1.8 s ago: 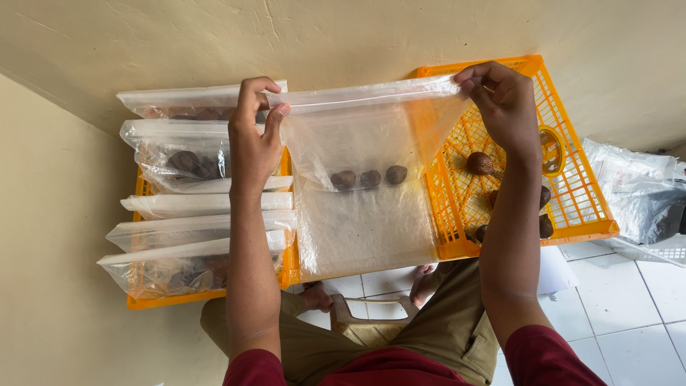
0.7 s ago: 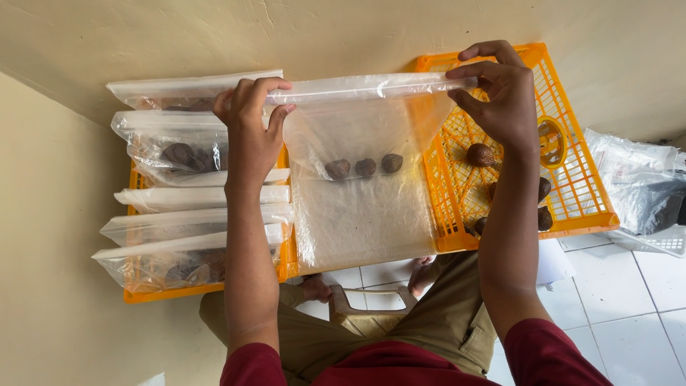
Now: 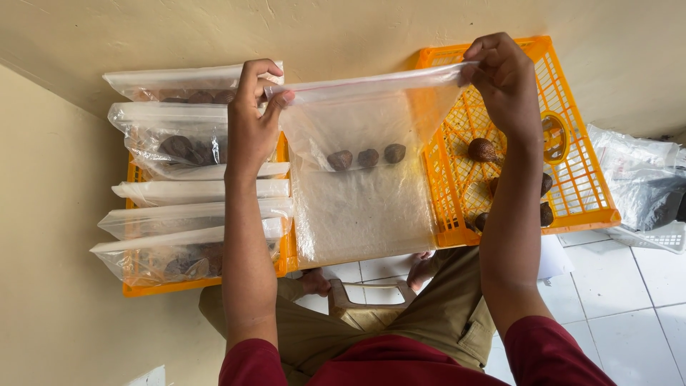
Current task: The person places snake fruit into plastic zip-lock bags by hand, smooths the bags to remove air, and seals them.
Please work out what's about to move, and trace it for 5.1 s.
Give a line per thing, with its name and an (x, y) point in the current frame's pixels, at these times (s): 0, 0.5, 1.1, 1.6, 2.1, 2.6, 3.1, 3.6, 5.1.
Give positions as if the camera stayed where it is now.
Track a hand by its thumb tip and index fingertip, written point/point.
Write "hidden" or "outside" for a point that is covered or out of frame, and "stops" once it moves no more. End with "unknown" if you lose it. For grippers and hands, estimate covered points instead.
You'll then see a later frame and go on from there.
clear zip-lock bag of snake fruit: (364, 125) (364, 122) (362, 125) (365, 127) (365, 127) (366, 131) (364, 132) (364, 133) (357, 146)
left hand: (293, 89)/(280, 78) (300, 112)/(292, 91) (286, 109)/(294, 96) (290, 101)/(287, 89) (311, 116)/(298, 101) (300, 117)/(300, 110) (281, 114)/(292, 98) (307, 128)/(300, 109) (309, 134)/(329, 123)
right hand: (463, 67)/(469, 58) (445, 94)/(443, 68) (442, 91)/(440, 79) (451, 85)/(443, 74) (436, 113)/(433, 90) (437, 103)/(432, 98) (448, 96)/(431, 87) (429, 120)/(424, 100) (384, 123)/(377, 117)

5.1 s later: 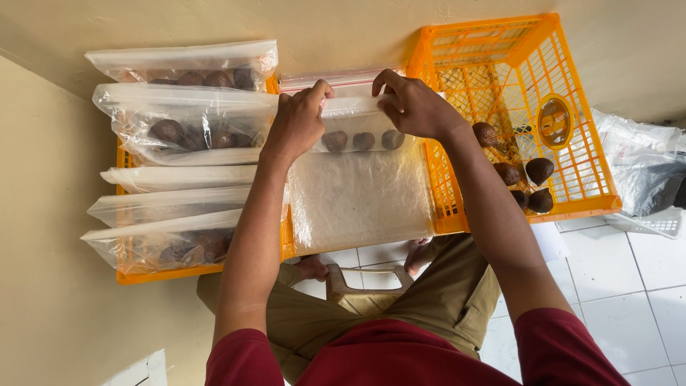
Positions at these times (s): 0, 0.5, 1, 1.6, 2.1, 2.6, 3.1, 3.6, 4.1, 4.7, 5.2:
clear zip-lock bag of snake fruit: (356, 127) (358, 132) (358, 130) (354, 136) (353, 138) (353, 140) (353, 137) (370, 109) (239, 95) (173, 121) (179, 128)
left hand: (306, 114)/(327, 102) (335, 124)/(335, 113) (318, 118)/(333, 114) (312, 128)/(322, 114) (319, 146)/(327, 126) (316, 131)/(324, 124) (305, 127)/(319, 122) (317, 97)/(328, 92) (187, 43)/(202, 36) (108, 91)/(132, 82) (109, 83)/(114, 64)
right hand: (384, 102)/(377, 96) (397, 116)/(383, 105) (392, 98)/(380, 102) (381, 129)/(372, 108) (376, 120)/(369, 119) (386, 131)/(381, 120) (406, 122)/(397, 117) (439, 72)/(430, 63) (357, 69)/(356, 48) (255, 81)/(249, 80) (259, 67)/(255, 67)

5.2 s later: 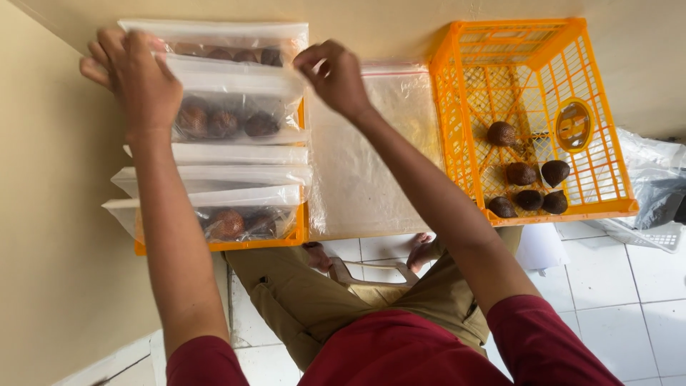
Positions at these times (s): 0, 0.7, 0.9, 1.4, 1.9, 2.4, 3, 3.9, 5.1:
empty clear zip-lock bag: (371, 151) (382, 156) (382, 157) (393, 152) (394, 157) (394, 163) (392, 156) (393, 157) (391, 148)
left hand: (148, 70)/(157, 51) (391, 90)/(392, 94) (369, 95)/(373, 90) (359, 105)/(389, 81) (364, 117)/(346, 110) (339, 111)/(337, 98) (324, 108)/(333, 80) (326, 117)/(327, 89) (327, 108)/(333, 75)
right hand: (299, 64)/(296, 65) (408, 83)/(403, 81) (414, 79)/(407, 82) (429, 89)/(429, 93) (464, 106)/(464, 102) (456, 89)/(465, 97) (480, 91)/(468, 77) (462, 99)/(463, 77) (471, 103)/(468, 76)

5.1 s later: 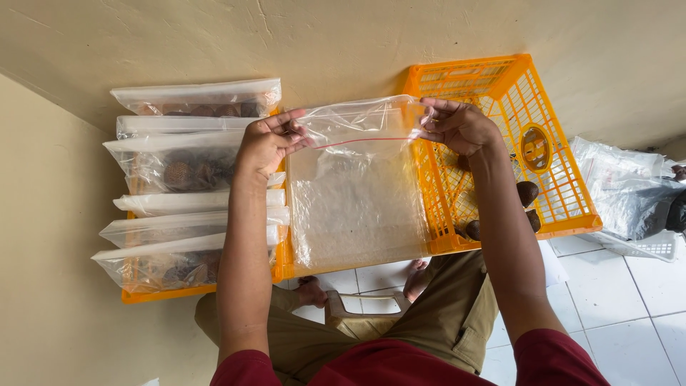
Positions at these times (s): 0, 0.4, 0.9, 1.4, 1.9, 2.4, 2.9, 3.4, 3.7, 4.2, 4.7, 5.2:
empty clear zip-lock bag: (356, 169) (356, 167) (360, 156) (363, 148) (364, 145) (363, 141) (374, 132) (360, 134) stops
left hand: (299, 139)/(302, 111) (288, 139)/(276, 110) (303, 136)/(291, 114) (298, 143)/(298, 126) (302, 133)/(295, 118) (276, 142)/(285, 123) (318, 136)/(323, 130) (300, 132)/(305, 115) (296, 149)/(303, 122) (306, 161)/(303, 126) (306, 140)/(306, 117) (305, 142)/(306, 117)
right hand: (429, 125)/(424, 102) (441, 121)/(445, 99) (431, 116)/(431, 97) (446, 103)/(446, 96) (442, 107)/(446, 106) (441, 107)/(424, 116) (439, 92)/(442, 86) (423, 107)/(423, 91) (423, 116)/(419, 92) (409, 129)/(410, 97) (423, 125)/(415, 94) (427, 124)/(415, 98)

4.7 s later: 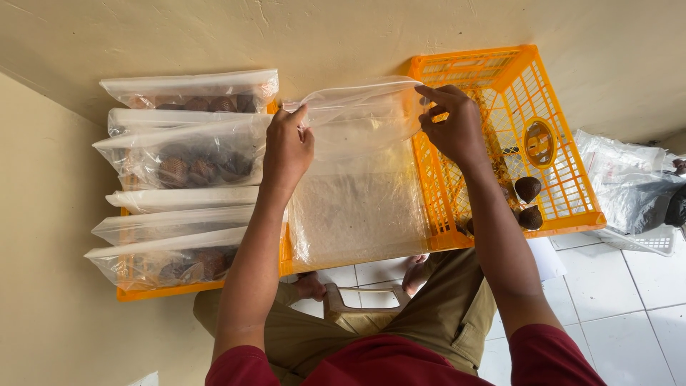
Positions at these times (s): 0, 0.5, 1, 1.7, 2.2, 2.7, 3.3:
empty clear zip-lock bag: (359, 128) (359, 127) (359, 124) (365, 119) (363, 120) (363, 123) (365, 110)
left hand: (306, 132)/(305, 108) (304, 134)/(305, 107) (302, 140)/(305, 112) (288, 129)/(269, 105) (301, 124)/(294, 105) (296, 125)/(299, 116) (285, 122)/(283, 110)
right hand: (426, 117)/(418, 85) (430, 116)/(418, 89) (431, 126)/(426, 101) (455, 112)/(459, 86) (435, 99)/(436, 83) (440, 102)/(439, 89) (451, 90)/(442, 99)

